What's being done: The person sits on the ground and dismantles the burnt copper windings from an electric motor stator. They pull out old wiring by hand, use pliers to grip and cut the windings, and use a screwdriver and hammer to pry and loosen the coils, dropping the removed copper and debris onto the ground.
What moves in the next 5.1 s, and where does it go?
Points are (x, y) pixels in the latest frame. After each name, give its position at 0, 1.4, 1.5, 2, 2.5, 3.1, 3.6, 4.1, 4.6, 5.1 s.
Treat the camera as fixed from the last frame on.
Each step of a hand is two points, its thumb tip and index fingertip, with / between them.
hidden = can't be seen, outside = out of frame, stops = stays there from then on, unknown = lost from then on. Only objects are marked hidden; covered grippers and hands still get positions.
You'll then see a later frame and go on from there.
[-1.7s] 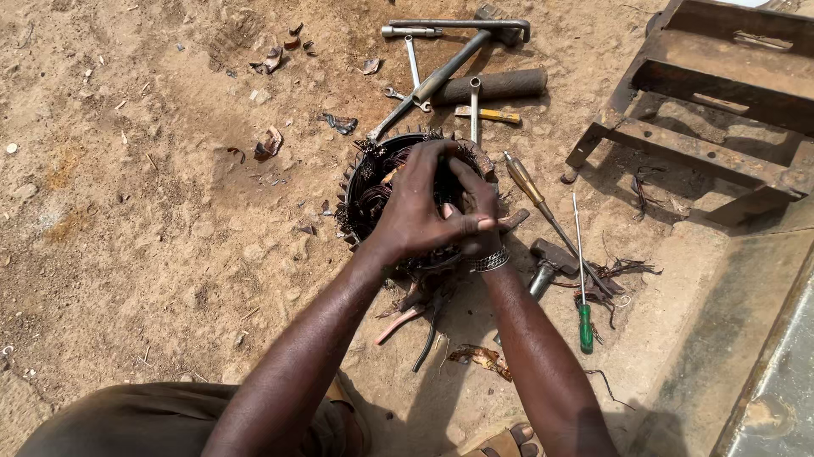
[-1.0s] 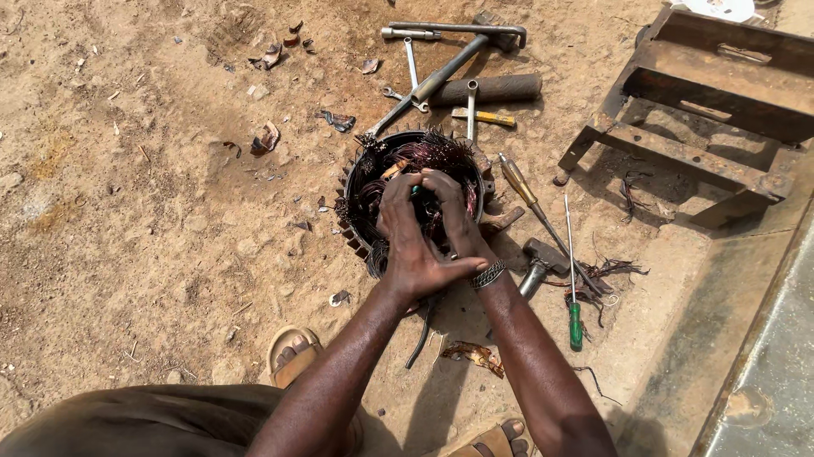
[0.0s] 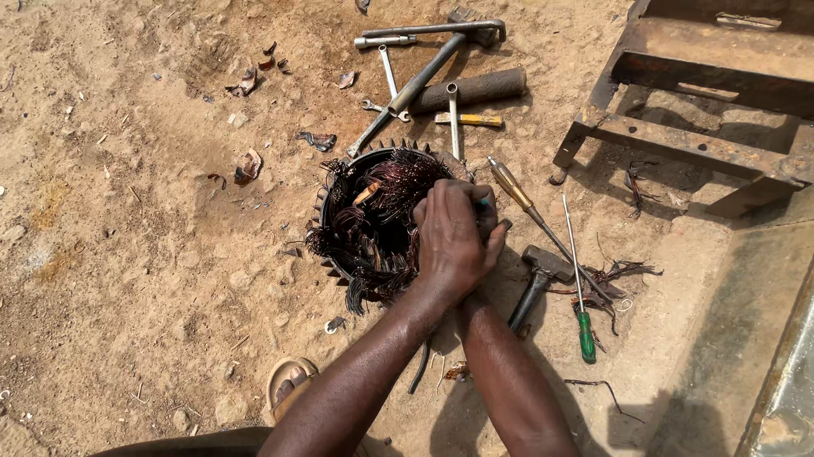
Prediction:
motor stator with burnt copper windings: (385, 218) (400, 215) (401, 218) (418, 223) (414, 217) (413, 213) (422, 208) (423, 211) (416, 211) (409, 211)
teal-handled cutting pliers: (481, 211) (536, 315) stops
long green-handled screwdriver: (577, 283) (577, 283) (577, 283) (577, 283) (584, 282) (589, 282) (532, 268) (537, 257) (637, 149) (616, 187)
left hand: (506, 232)/(468, 178) (405, 240)/(401, 234) (337, 182)/(337, 177) (332, 224)/(352, 224) (334, 212)/(351, 218) (329, 208)/(343, 220) (342, 201)/(352, 211) (344, 199)/(356, 206) (339, 202)/(348, 211) (332, 198)/(338, 208)
right hand: (430, 231)/(434, 225) (515, 214)/(529, 183) (490, 213)/(507, 161) (468, 216)/(497, 174) (475, 199)/(495, 185) (579, 297)/(605, 272) (607, 231)/(610, 224) (516, 263)/(540, 246) outside/(653, 135) outside/(612, 172)

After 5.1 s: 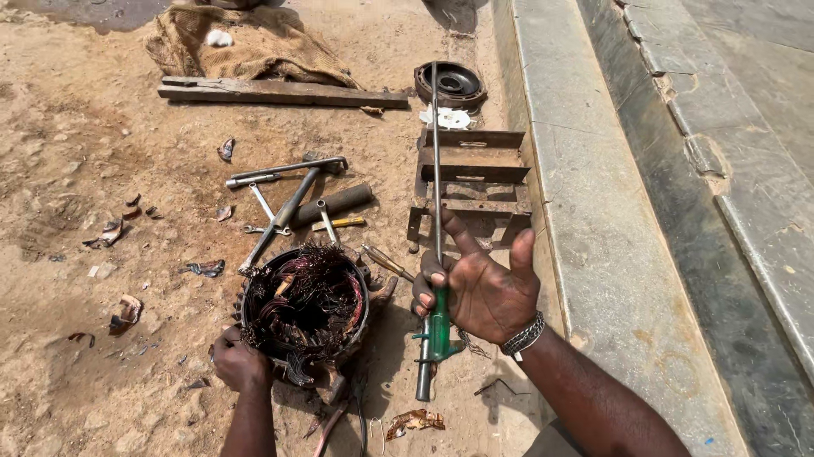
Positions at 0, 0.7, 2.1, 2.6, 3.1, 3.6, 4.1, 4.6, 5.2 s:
long green-handled screwdriver: (438, 222) (446, 292) (439, 330) (438, 335) (448, 317) (444, 318) (413, 318) (398, 360) (399, 342)
left hand: (228, 320)/(232, 331) (229, 324)/(238, 327) (226, 338)/(231, 331) (223, 336)/(222, 328) (224, 325)/(222, 328) (224, 322)/(224, 326) (225, 325)/(236, 328) (225, 318)/(234, 326) (228, 319)/(234, 328)
right hand: (524, 235)/(435, 221) (454, 290)/(427, 289) (416, 325)/(421, 330) (430, 335)/(408, 325) (435, 307)/(414, 304) (436, 314)/(414, 311) (425, 321)/(407, 313) (400, 342)/(387, 323) (403, 344)/(393, 312)

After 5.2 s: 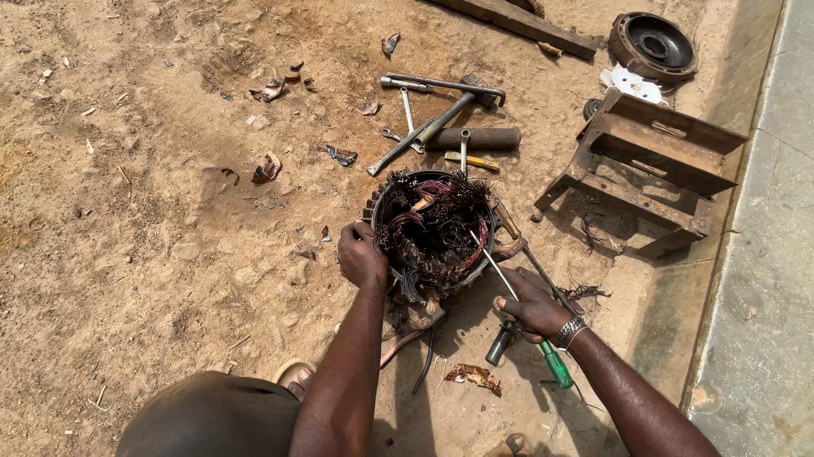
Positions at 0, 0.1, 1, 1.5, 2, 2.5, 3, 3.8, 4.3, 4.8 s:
teal-handled cutting pliers: (536, 325) (536, 325) (536, 325) (536, 325) (532, 313) (557, 233) (526, 230) (528, 231) (556, 260) (642, 277)
long green-handled screwdriver: (519, 306) (515, 307) (475, 306) (567, 302) (575, 301) stops
left hand: (354, 210)/(353, 219) (354, 212)/(355, 222) (353, 211)/(353, 222) (334, 219)/(343, 210) (352, 248)/(336, 215) (368, 223)/(352, 203) (371, 253)/(348, 210) (367, 244)/(346, 207) (341, 206)/(344, 203) (471, 244)/(470, 231)
right hand: (497, 304)/(495, 268) (500, 308)/(493, 275) (456, 293)/(456, 285) (545, 318)/(559, 298) (512, 324)/(509, 292) (547, 214)/(566, 203) (515, 219)/(529, 195) (520, 213)/(537, 193) (536, 208)/(535, 221) (597, 240)/(599, 226)

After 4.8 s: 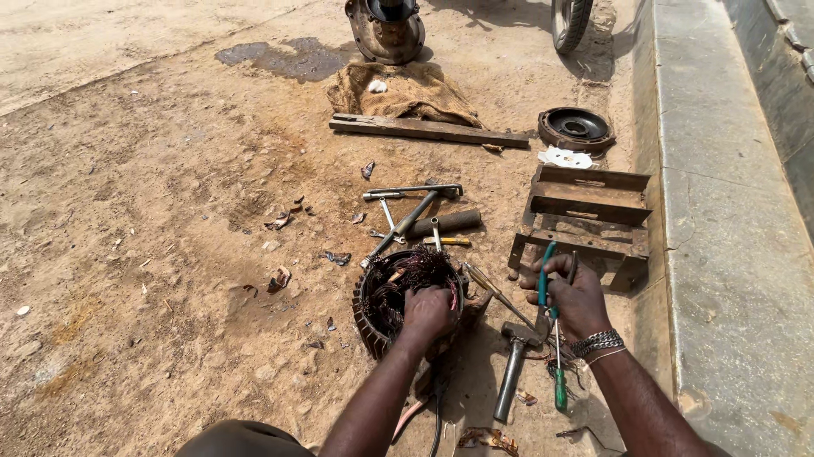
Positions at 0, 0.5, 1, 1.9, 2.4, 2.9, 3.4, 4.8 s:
teal-handled cutting pliers: (548, 289) (538, 289) (531, 294) (458, 277) (451, 283) (436, 260) (455, 253) (455, 271)
left hand: (453, 310)/(451, 299) (427, 307)/(432, 300) (445, 347)/(440, 345) (438, 257)/(436, 257) (443, 273)/(437, 270) (491, 306)/(430, 254) (486, 320)/(438, 247) (470, 290)/(452, 263)
right hand: (546, 281)/(542, 268) (536, 291)/(521, 277) (528, 294)/(513, 282) (490, 276)/(482, 286) (481, 282)/(477, 292) (457, 284)/(444, 257) (473, 285)/(445, 258) (454, 288)/(441, 256)

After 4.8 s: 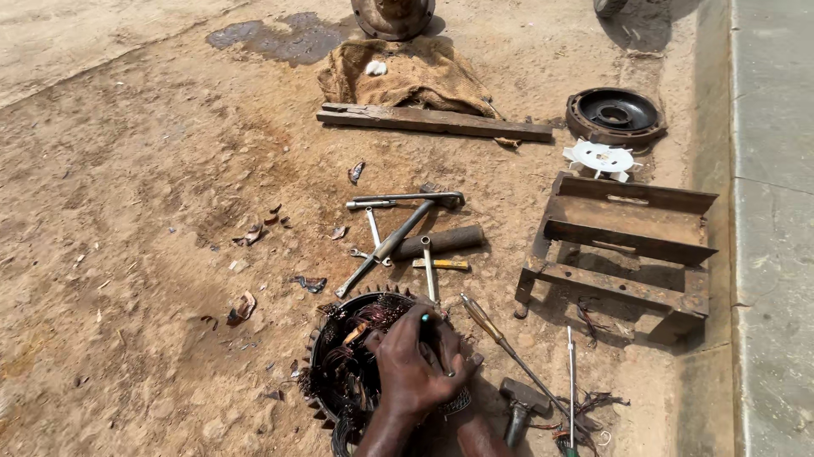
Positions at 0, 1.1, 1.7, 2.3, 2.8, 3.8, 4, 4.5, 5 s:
teal-handled cutting pliers: (429, 334) (404, 328) (413, 316) (439, 341) (500, 315) (529, 397) (515, 402) (336, 298) (305, 378)
long green-handled screwdriver: (572, 404) (572, 404) (572, 404) (572, 404) (572, 404) (572, 404) (572, 404) (572, 404) (582, 417)
left hand: (456, 348)/(435, 308) (446, 417)/(381, 291) (455, 341)/(403, 287) (423, 336)/(406, 308) (419, 357)/(412, 351) (433, 412)/(435, 398) (450, 388)/(448, 357) (356, 305)/(336, 285) (288, 345)/(308, 341)
right hand: (432, 348)/(424, 296) (401, 354)/(409, 297) (423, 308)/(396, 292) (461, 288)/(456, 303) (487, 276)/(496, 288) (500, 353)/(510, 367) (504, 350)/(497, 356) (531, 360)/(544, 339) (576, 433)/(590, 405)

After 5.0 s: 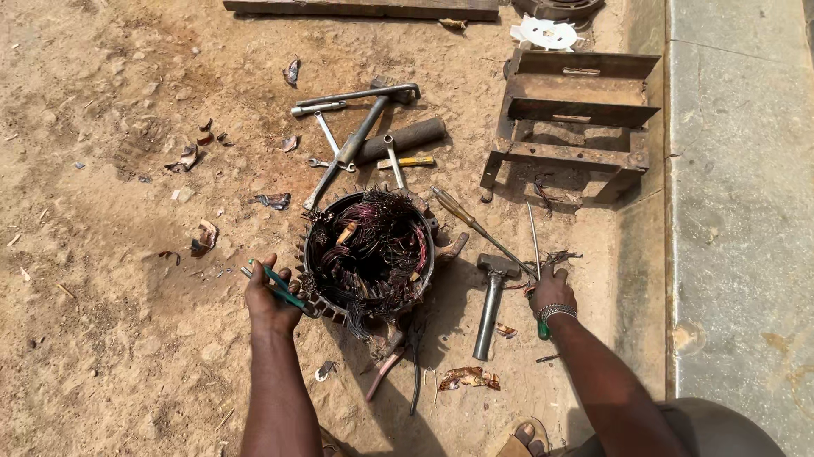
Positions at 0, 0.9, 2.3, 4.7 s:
teal-handled cutting pliers: (285, 291) (301, 271) (292, 287) (420, 215)
long green-handled screwdriver: (538, 273) (537, 266) (500, 279) hidden
left hand: (260, 263)/(279, 256) (300, 256)/(304, 266) (297, 274)/(303, 282) (415, 187)/(412, 178)
right hand: (533, 286)/(543, 262) (546, 267)/(520, 250) (510, 283)/(476, 262) unknown

